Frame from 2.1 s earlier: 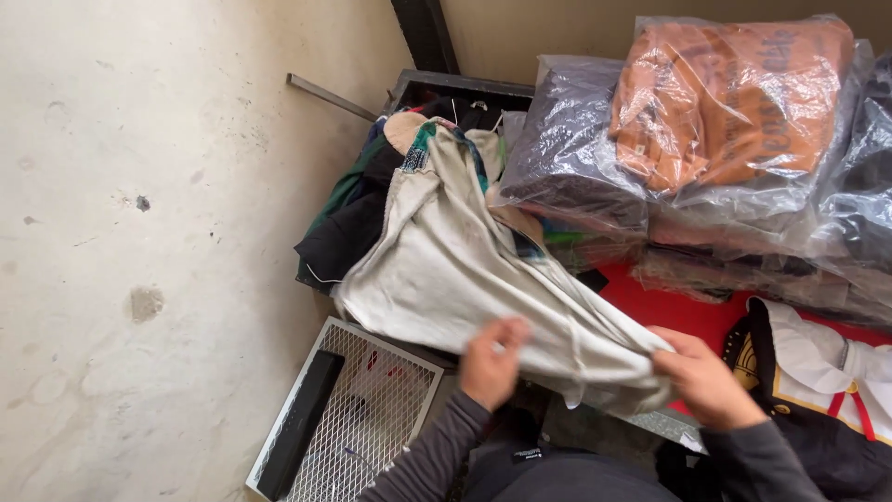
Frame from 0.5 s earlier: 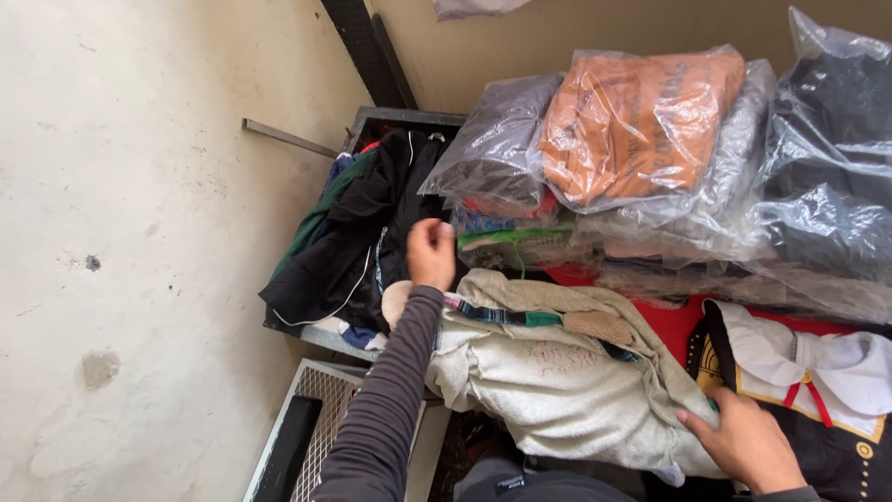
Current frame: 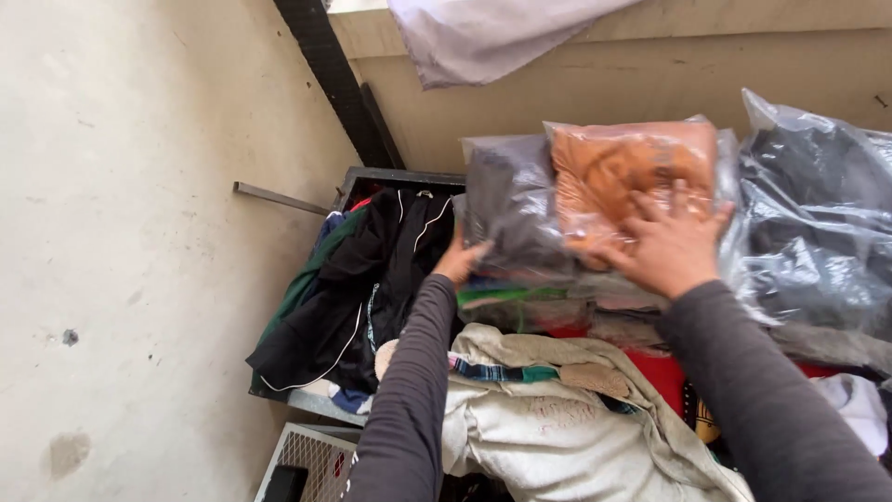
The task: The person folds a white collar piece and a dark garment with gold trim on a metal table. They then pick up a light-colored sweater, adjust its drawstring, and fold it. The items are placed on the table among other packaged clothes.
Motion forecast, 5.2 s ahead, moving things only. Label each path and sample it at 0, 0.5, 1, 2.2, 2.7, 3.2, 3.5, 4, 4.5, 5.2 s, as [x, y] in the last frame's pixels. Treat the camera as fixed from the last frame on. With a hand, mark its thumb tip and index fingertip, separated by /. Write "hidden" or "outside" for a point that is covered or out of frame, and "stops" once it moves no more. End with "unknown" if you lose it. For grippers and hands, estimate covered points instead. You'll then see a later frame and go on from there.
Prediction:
light gray hoodie with plaid lining: [571, 425] [571, 425] [571, 425] [631, 460] [605, 458] [607, 456] [610, 462] [615, 458] [605, 461] [615, 475]
bagged gray garment: [510, 206] [547, 208] [544, 210] [534, 218] stops
bagged orange garment: [634, 188] [678, 196] [657, 201] stops
bagged black garment: [819, 216] [819, 216] [871, 209] [820, 235] stops
left hand: [505, 240]/[477, 211] [519, 244]/[511, 221] [519, 250]/[500, 210] [474, 359]/[473, 364] [501, 387]/[494, 379] [560, 440]/[561, 435] [568, 462]/[551, 419] [586, 429]/[582, 424] [570, 429]/[568, 427] [605, 432]/[606, 425]
right hand: [603, 246]/[624, 233] [646, 275]/[664, 220] [777, 231]/[811, 192] [788, 419]/[819, 424] [699, 429]/[707, 420] [649, 439]/[645, 431] [677, 429]/[670, 421] [657, 449]/[660, 429] [612, 435]/[626, 428] [617, 443]/[611, 397]

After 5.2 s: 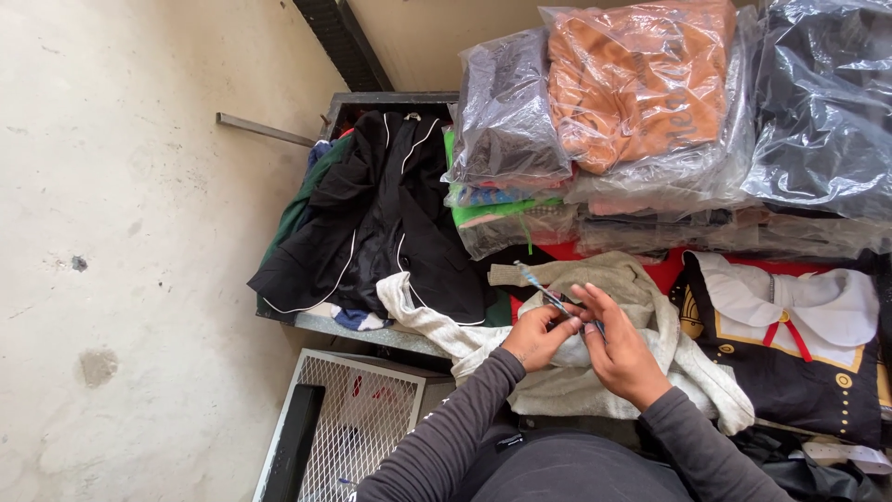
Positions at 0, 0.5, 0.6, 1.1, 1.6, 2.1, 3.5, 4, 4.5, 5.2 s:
left hand: [581, 322]/[583, 317] [564, 320]/[570, 312] [566, 320]/[571, 312] [576, 336]/[582, 327] [574, 332]/[574, 323] [545, 323]/[543, 332] [571, 326]/[568, 328] [575, 327]/[584, 317] [571, 318]/[573, 310] [572, 320]/[577, 308]
right hand: [589, 329]/[583, 286] [586, 325]/[581, 318] [575, 332]/[571, 326] [570, 344]/[570, 314] [577, 339]/[564, 319] [608, 317]/[606, 307] [594, 327]/[588, 324] [594, 311]/[588, 304] [586, 321]/[586, 313] [583, 325]/[579, 309]

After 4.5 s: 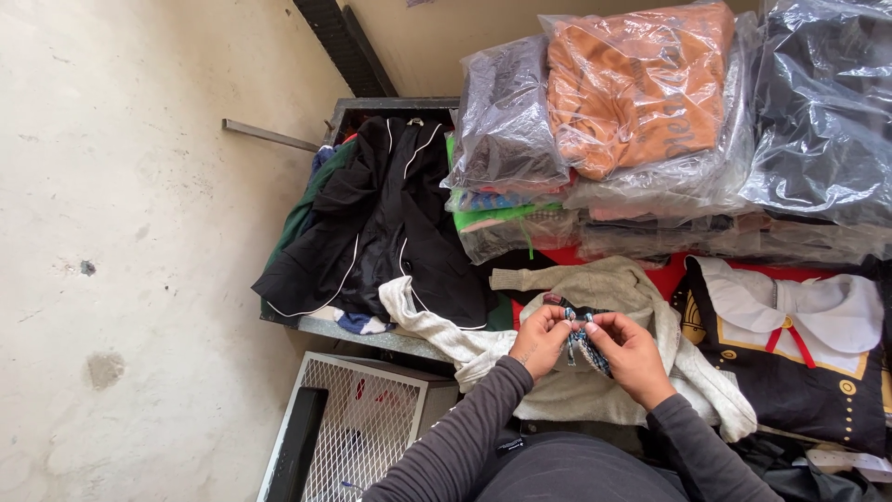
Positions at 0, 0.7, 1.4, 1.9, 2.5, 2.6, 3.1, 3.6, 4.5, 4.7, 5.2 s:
right hand: [587, 326]/[587, 318] [583, 330]/[579, 314] [588, 327]/[582, 313] [583, 344]/[579, 341] [585, 337]/[581, 332] [586, 335]/[584, 333] [584, 336]/[579, 330] [581, 333]/[584, 330] [580, 335]/[586, 332] [584, 335]/[587, 335] [589, 348]/[589, 352]

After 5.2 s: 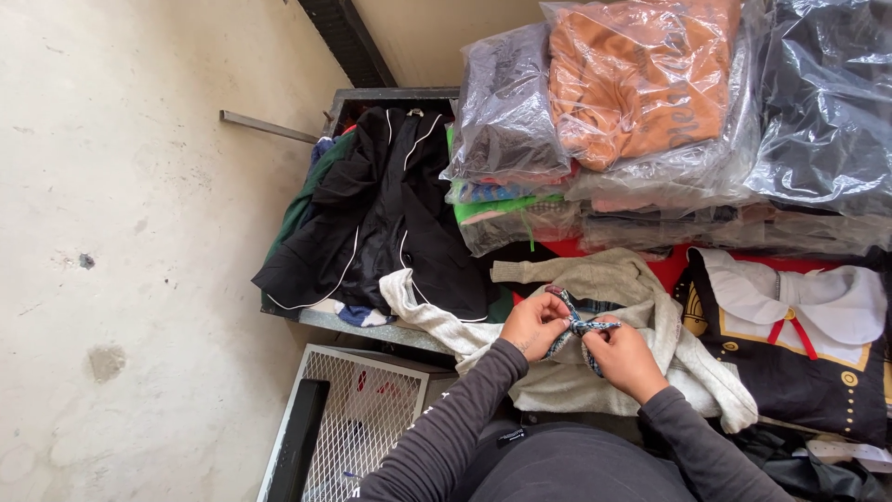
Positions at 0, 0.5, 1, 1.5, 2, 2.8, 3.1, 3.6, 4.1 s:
light gray hoodie with plaid lining: [583, 360] [583, 358] [582, 356] [581, 357] [592, 341] [592, 323] [587, 325] [577, 317] [582, 315]
left hand: [567, 324]/[568, 315] [578, 320]/[576, 309] [574, 314]/[567, 309] [566, 299]/[557, 305] [545, 318]/[536, 299] [481, 333]/[472, 338] [505, 350]/[497, 348] [571, 303]/[567, 264] [548, 338]/[549, 349]
right hand: [590, 339]/[591, 343] [596, 331]/[597, 326] [581, 328]/[584, 326] [587, 331]/[599, 338] [645, 310]/[674, 290] [696, 362]/[727, 343] [706, 369]/[724, 360] [604, 345]/[605, 299] [652, 356]/[658, 327]

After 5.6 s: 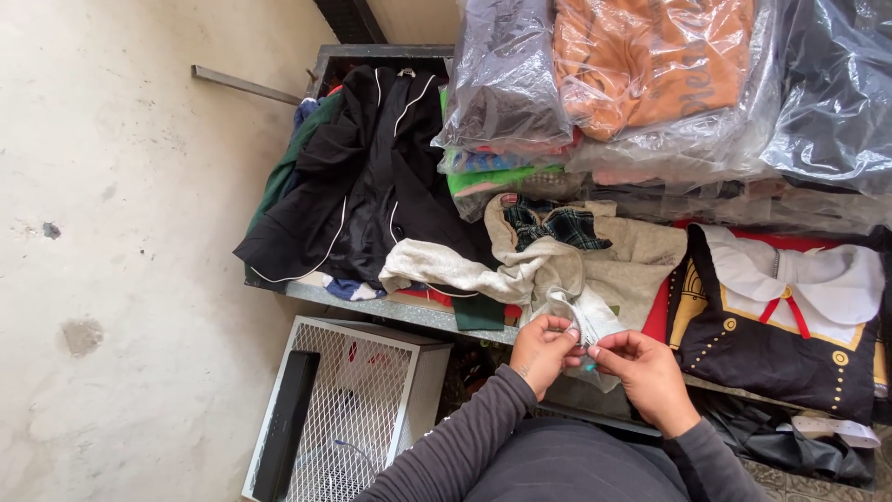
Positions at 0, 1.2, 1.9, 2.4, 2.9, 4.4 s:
left hand: [578, 330]/[573, 330] [582, 326]/[560, 321] [582, 339]/[564, 326] [575, 330]/[561, 322] [575, 337]/[562, 324] [585, 374]/[578, 357]
right hand: [592, 352]/[598, 349] [592, 347]/[605, 343] [597, 347]/[600, 339] [589, 351]/[591, 340] [588, 360]/[593, 351] [589, 378]/[589, 377]

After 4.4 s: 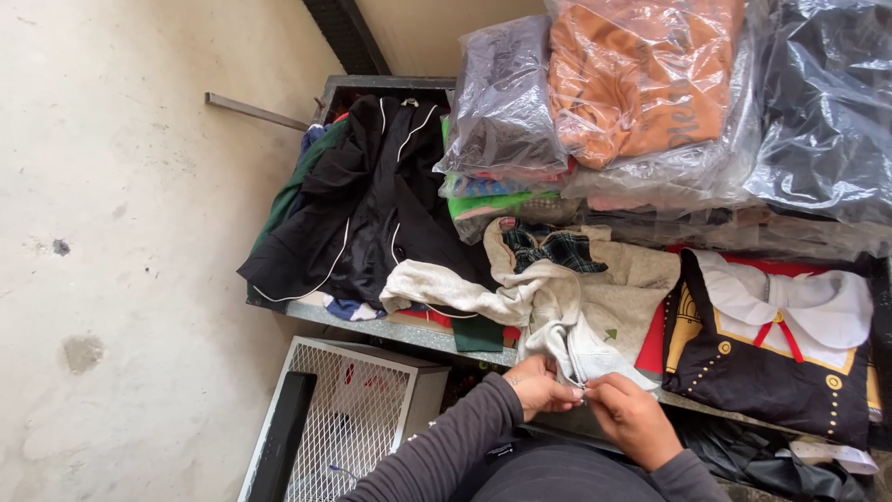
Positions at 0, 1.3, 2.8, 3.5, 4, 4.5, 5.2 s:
light gray hoodie with plaid lining: [571, 304] [573, 301] [573, 318] [559, 340] [569, 341] [581, 327] [593, 338]
left hand: [584, 395]/[577, 378] [577, 360]/[571, 368] [506, 409]/[503, 400] [569, 406]/[521, 410] [550, 348]/[529, 323] [504, 266]/[508, 266] [493, 293]/[492, 280]
right hand: [588, 399]/[588, 398] [588, 384]/[587, 369] [628, 303]/[631, 294] [579, 337]/[579, 337] [621, 350]/[624, 295] [724, 318]/[705, 340] [726, 301]/[723, 286]

